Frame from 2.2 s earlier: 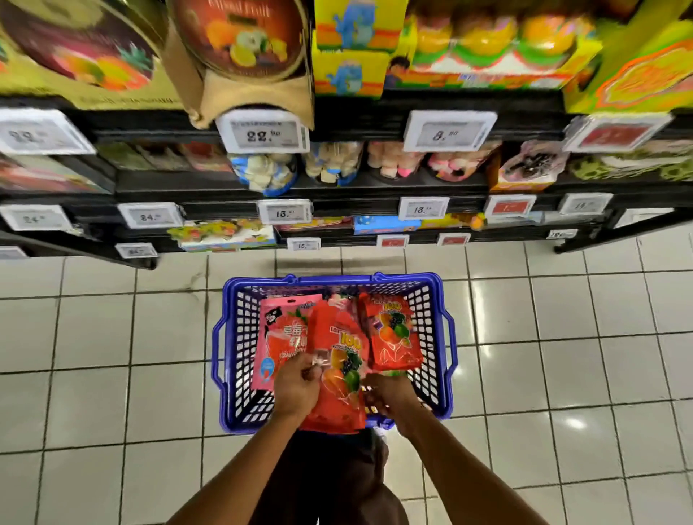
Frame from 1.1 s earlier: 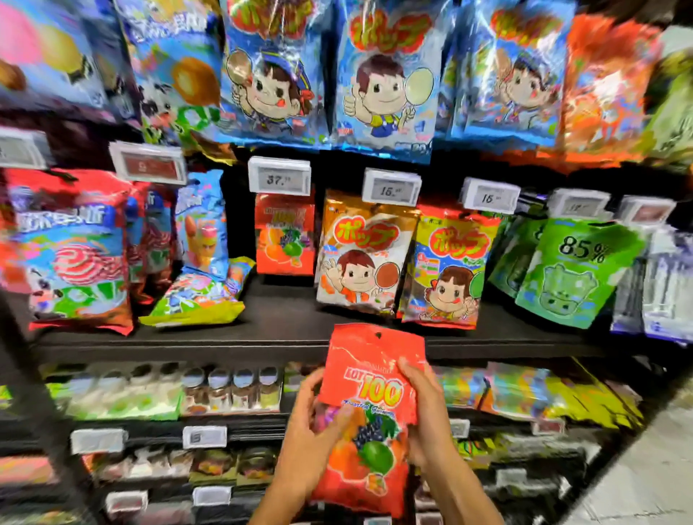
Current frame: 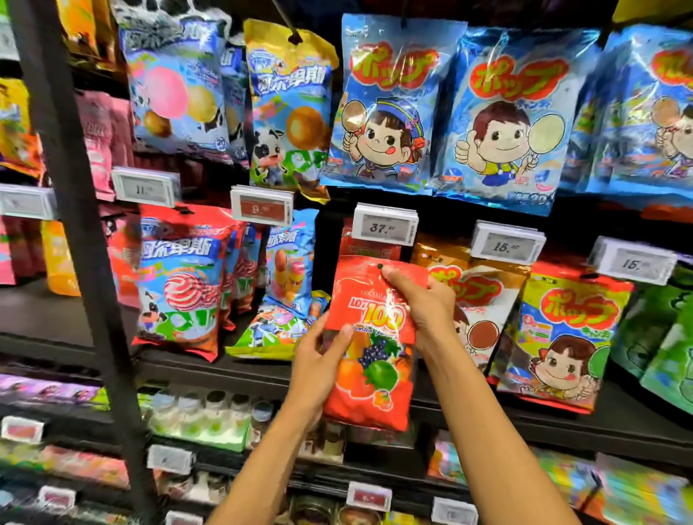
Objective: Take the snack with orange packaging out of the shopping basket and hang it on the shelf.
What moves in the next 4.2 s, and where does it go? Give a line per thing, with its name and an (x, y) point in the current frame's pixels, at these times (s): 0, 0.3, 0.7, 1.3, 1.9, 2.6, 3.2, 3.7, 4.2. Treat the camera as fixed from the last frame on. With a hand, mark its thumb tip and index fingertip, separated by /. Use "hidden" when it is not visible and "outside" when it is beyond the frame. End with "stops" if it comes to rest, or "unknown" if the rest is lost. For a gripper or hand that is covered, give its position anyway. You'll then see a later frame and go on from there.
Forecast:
orange Lot 100 gummy bag: (374, 344) (372, 322) (374, 315) (369, 302) (370, 291) (369, 283) (361, 265) stops
left hand: (355, 323)/(350, 310) (349, 295)/(349, 281) (349, 289)/(350, 277) (351, 292)/(354, 280) (358, 308)/(343, 288) (356, 303)/(336, 278) outside outside outside
right hand: (378, 273)/(390, 279) (381, 257)/(388, 255) (387, 257)/(391, 245) (375, 286)/(404, 270) (368, 313)/(384, 291) (378, 321)/(386, 292) outside outside outside

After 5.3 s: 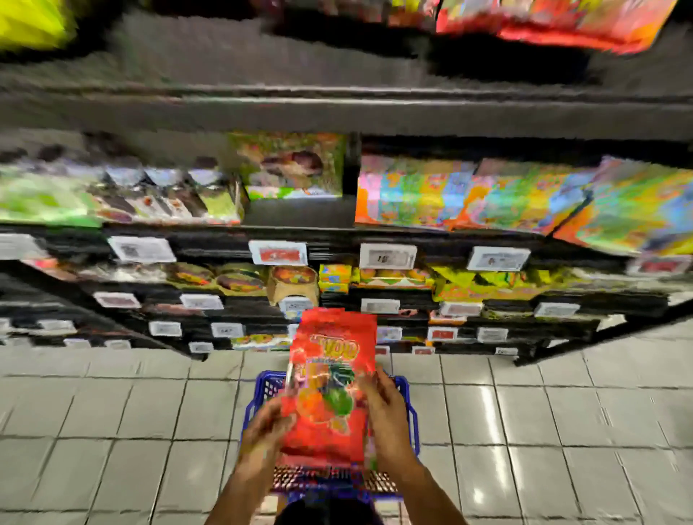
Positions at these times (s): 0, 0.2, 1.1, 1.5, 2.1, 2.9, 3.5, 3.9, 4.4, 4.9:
orange Lot 100 gummy bag: (330, 386) (315, 349) outside outside outside outside outside outside outside outside
left hand: (294, 425)/(302, 397) (289, 365)/(269, 321) outside unknown
right hand: (351, 375)/(356, 364) (348, 335)/(357, 313) unknown

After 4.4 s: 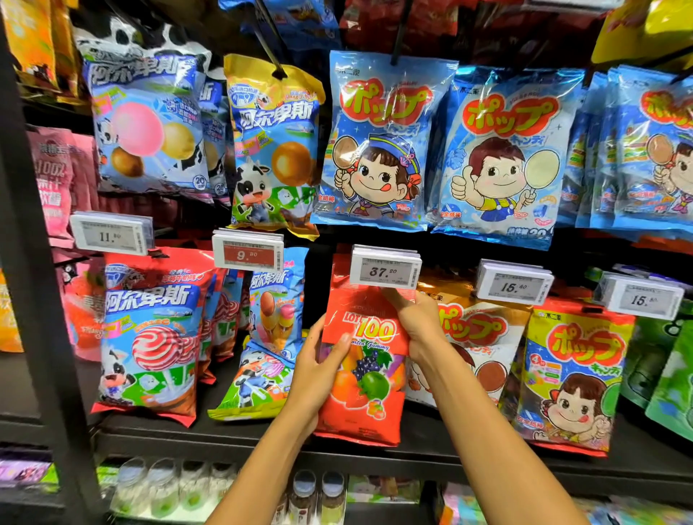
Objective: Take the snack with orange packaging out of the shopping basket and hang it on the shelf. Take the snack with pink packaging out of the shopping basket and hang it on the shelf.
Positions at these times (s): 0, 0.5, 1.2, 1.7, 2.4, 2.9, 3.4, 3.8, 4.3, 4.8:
orange Lot 100 gummy bag: (366, 360) (368, 353) (368, 351) (365, 336) (366, 339) hidden hidden hidden hidden hidden
left hand: (352, 335)/(339, 314) (354, 343)/(345, 324) (355, 353)/(337, 328) (355, 335)/(337, 317) (346, 456)/(336, 424) outside outside outside outside unknown
right hand: (379, 285)/(383, 289) (371, 347)/(421, 314) (372, 349)/(397, 317) (370, 333)/(392, 304) (443, 465)/(434, 451) outside outside outside outside outside

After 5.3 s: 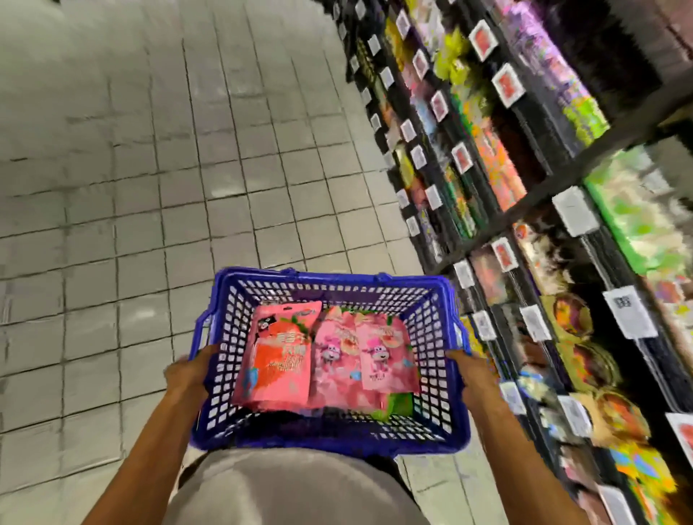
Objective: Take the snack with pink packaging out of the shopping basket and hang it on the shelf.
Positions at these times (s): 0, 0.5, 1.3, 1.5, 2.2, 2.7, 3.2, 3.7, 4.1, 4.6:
blue shopping basket: (331, 360) (307, 244) (299, 102) (299, 72) (333, 65) (323, 105) (333, 128) (334, 136) stops
pink dried strawberry gummy bag: (279, 356) (257, 246) (257, 96) (259, 57) (321, 34) (321, 76) (331, 102) (333, 110) (334, 114) (332, 119)
left hand: (218, 343)/(210, 355) (198, 234)/(194, 247) (209, 88)/(200, 90) (216, 41)/(209, 46) (297, 5)/(292, 11) (309, 55)/(304, 58) (321, 85)/(319, 89) (323, 93)/(321, 96) (326, 106)/(331, 106) (326, 118)/(321, 121)
right hand: (444, 355)/(448, 351) (407, 231)/(408, 227) (384, 86)/(382, 95) (383, 72)/(379, 76) (383, 108)/(382, 110) (347, 140)/(344, 146) (348, 160)/(348, 156) (348, 167)/(345, 168) (330, 133)/(332, 137) (333, 125)/(332, 127)

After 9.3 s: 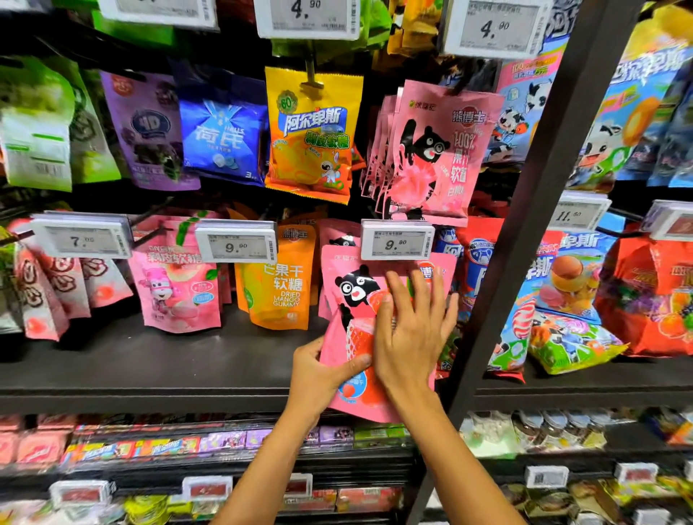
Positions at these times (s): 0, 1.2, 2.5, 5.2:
pink dried strawberry gummy bag: (379, 330) (365, 301) (360, 286) hidden
left hand: (369, 358)/(360, 339) (354, 331)/(346, 321) (349, 342)/(344, 311) outside
right hand: (391, 294)/(391, 271) (367, 303)/(375, 270) (387, 334)/(370, 283) outside

